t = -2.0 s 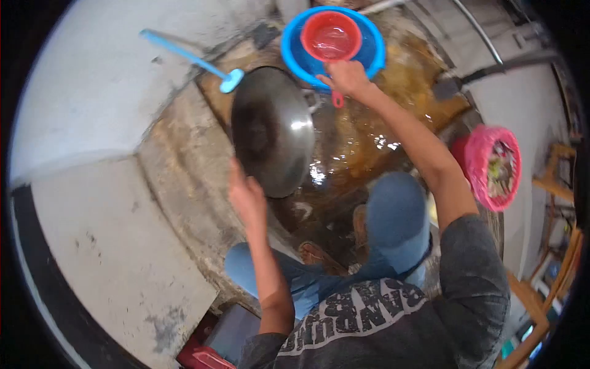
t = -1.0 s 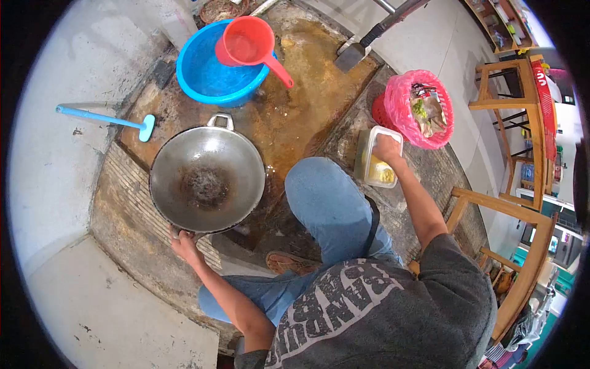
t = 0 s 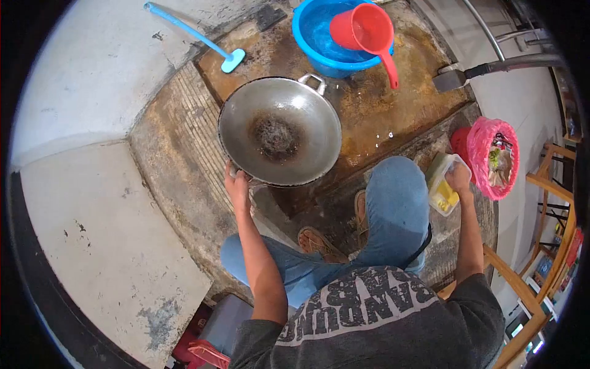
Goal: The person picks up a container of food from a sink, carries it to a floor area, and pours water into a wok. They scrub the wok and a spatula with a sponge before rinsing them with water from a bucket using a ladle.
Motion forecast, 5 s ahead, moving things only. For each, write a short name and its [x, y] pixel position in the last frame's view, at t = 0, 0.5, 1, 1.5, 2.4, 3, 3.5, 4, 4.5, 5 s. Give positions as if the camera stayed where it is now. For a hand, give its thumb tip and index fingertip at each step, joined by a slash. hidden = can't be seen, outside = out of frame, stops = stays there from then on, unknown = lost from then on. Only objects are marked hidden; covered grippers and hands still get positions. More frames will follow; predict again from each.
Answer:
metal wok: [279, 132] [284, 132] [282, 132] [285, 129] [288, 128] [286, 125] [285, 120] [284, 115] stops
steel wool scrubber: [451, 170] [461, 167] [319, 113] [266, 136] hidden hidden hidden hidden hidden [265, 153]
left hand: [243, 173]/[229, 162] [254, 177]/[244, 169] [254, 177]/[242, 168] [263, 177]/[243, 167] [246, 165]/[234, 166] [240, 164]/[234, 159] [241, 156]/[234, 150] [249, 150]/[235, 146] stops
right hand: [446, 171]/[450, 163] [456, 167]/[459, 161] [322, 120]/[319, 106] [274, 144]/[266, 129] [315, 166]/[303, 161] [316, 127]/[308, 116] [270, 107]/[270, 90] [287, 102]/[289, 85] [274, 132]/[276, 115] [261, 154]/[254, 137]

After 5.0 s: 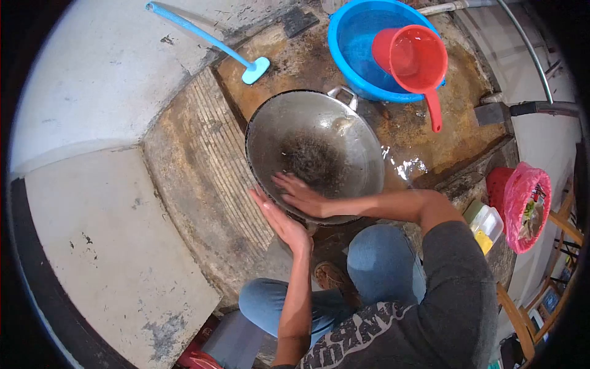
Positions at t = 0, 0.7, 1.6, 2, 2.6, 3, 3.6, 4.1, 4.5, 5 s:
steel wool scrubber: [288, 187] hidden hidden [301, 202] hidden hidden hidden hidden hidden [313, 212]
left hand: [266, 203]/[252, 189] [270, 202]/[251, 190] [275, 204]/[255, 190] [273, 211]/[254, 200] [267, 213]/[253, 201] [269, 214]/[254, 201] [282, 209]/[261, 195] [278, 207]/[257, 194] [280, 206]/[257, 196] [263, 215]/[251, 197]
right hand: [283, 189]/[276, 167] [307, 118]/[312, 100] [278, 137]/[272, 117] [309, 213]/[298, 195] [305, 201]/[297, 186] [358, 170]/[353, 155] [310, 195]/[302, 177] [328, 169]/[323, 152] [326, 121]/[321, 103] [318, 218]/[306, 206]

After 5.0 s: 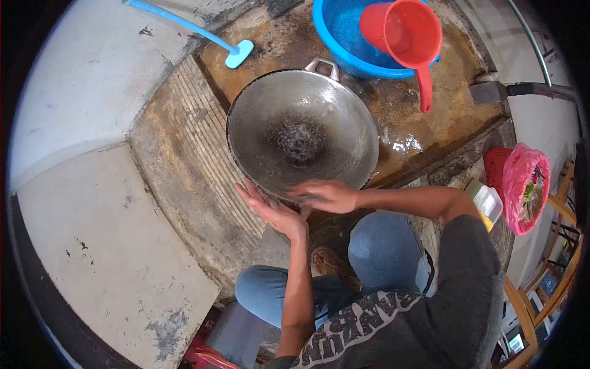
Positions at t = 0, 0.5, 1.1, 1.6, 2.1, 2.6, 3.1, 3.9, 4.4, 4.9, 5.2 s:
metal wok: [302, 137] [304, 139] [310, 125] [307, 130] [319, 132] [336, 183] [297, 161] [279, 182] [292, 194] [284, 170] [280, 171]
steel wool scrubber: [305, 196] [265, 190] [232, 124] [339, 138] [347, 175] [461, 155] [481, 186] [493, 207] [253, 164] [215, 202] [205, 209]
left hand: [252, 203]/[238, 185] [257, 206]/[243, 189] [297, 194]/[252, 187] [296, 196]/[260, 187] [268, 177]/[267, 161] [256, 177]/[260, 187] [186, 182]/[210, 176] [179, 196]/[195, 187] [181, 190]/[205, 170] [173, 190]/[196, 170] [171, 188]/[187, 157]
right hand: [311, 203]/[297, 190] [279, 200]/[262, 186] [238, 134]/[229, 124] [333, 156]/[330, 138] [350, 187]/[336, 171] [444, 181]/[446, 151] [488, 200]/[488, 197] [495, 206]/[498, 197] [285, 172]/[271, 150] [211, 198]/[210, 183] [203, 213]/[185, 200]

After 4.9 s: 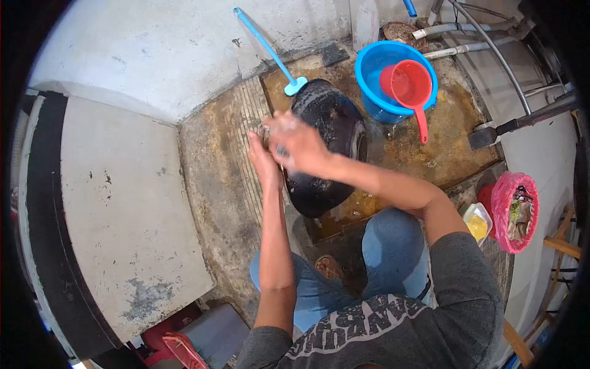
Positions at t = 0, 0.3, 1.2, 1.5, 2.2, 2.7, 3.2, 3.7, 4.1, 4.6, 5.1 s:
metal wok: [325, 143] [324, 142] [324, 153] [326, 153] [335, 171] [338, 135] [328, 138] [328, 142] [333, 140] [327, 142] [330, 157]
steel wool scrubber: [279, 145] [272, 146] [307, 115] [295, 141] [294, 138] [294, 137] [338, 84] [325, 87] [315, 90] [302, 93] [325, 81]
left hand: [250, 133]/[269, 129] [251, 130]/[266, 119] [252, 145]/[265, 138] [253, 154]/[264, 146] [273, 209]/[282, 198] [301, 164]/[302, 156] [286, 156]/[294, 166] [285, 163]/[292, 165] [291, 176]/[298, 188] [288, 172]/[295, 186] [298, 199]/[301, 212]
right hand: [278, 142]/[282, 131] [269, 149]/[262, 135] [304, 114]/[299, 101] [292, 128]/[291, 122] [324, 102]/[328, 109] [288, 147]/[299, 137] [323, 92]/[323, 83] [319, 92]/[320, 85] [329, 79]/[329, 79] [303, 88]/[297, 80] [312, 84]/[314, 84]

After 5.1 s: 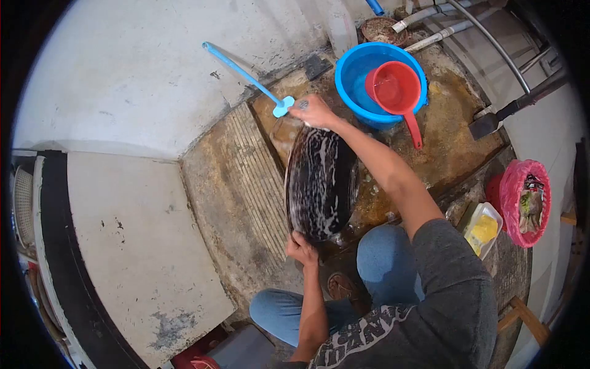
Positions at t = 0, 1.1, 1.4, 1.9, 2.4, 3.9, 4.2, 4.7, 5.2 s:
metal wok: [321, 183] [310, 177] [308, 180] [306, 184] [309, 174] [301, 176] [301, 173] [310, 174] [327, 175]
steel wool scrubber: [302, 105] [282, 150] [306, 112] [290, 125] [270, 142] hidden [341, 173] [320, 173] [480, 223]
left hand: [293, 230]/[300, 241] [246, 193]/[258, 205] [244, 207]/[257, 223] [245, 221]/[260, 233] [267, 216]/[279, 216] [261, 189]/[266, 197] [269, 176]/[267, 183] [281, 172]/[271, 175] [302, 170]/[295, 167]
right hand: [289, 112]/[293, 110] [282, 151]/[279, 146] [296, 119]/[295, 118] [303, 119]/[307, 121] [264, 147]/[273, 141] [309, 125]/[313, 125] [329, 163]/[327, 153] [314, 166]/[310, 153] [485, 203]/[464, 202]

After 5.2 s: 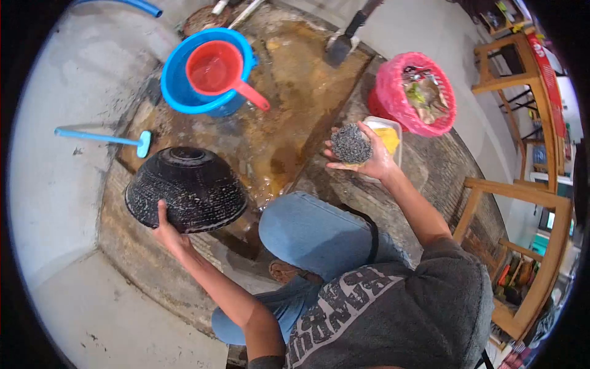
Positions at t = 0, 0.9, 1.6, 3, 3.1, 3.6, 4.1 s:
metal wok: [185, 190] [187, 204] [206, 193] [190, 198] [190, 198] [190, 198] [200, 192]
red plastic water ladle: [216, 68] [216, 68] [194, 58] [179, 125] [177, 137] [147, 148] [185, 73]
steel wool scrubber: [351, 145] hidden [302, 180] stops
left hand: [161, 200]/[159, 199] [244, 181]/[238, 178] [276, 185]/[265, 170] [207, 156]/[210, 151] [202, 161]/[205, 154] [182, 196]/[181, 195] [200, 238]/[200, 236]
right hand: [359, 120]/[333, 133] [242, 88]/[252, 93] [212, 74]/[222, 66] [190, 150]/[194, 142] [190, 160]/[195, 154] [171, 168]/[175, 155] [197, 101]/[202, 93]

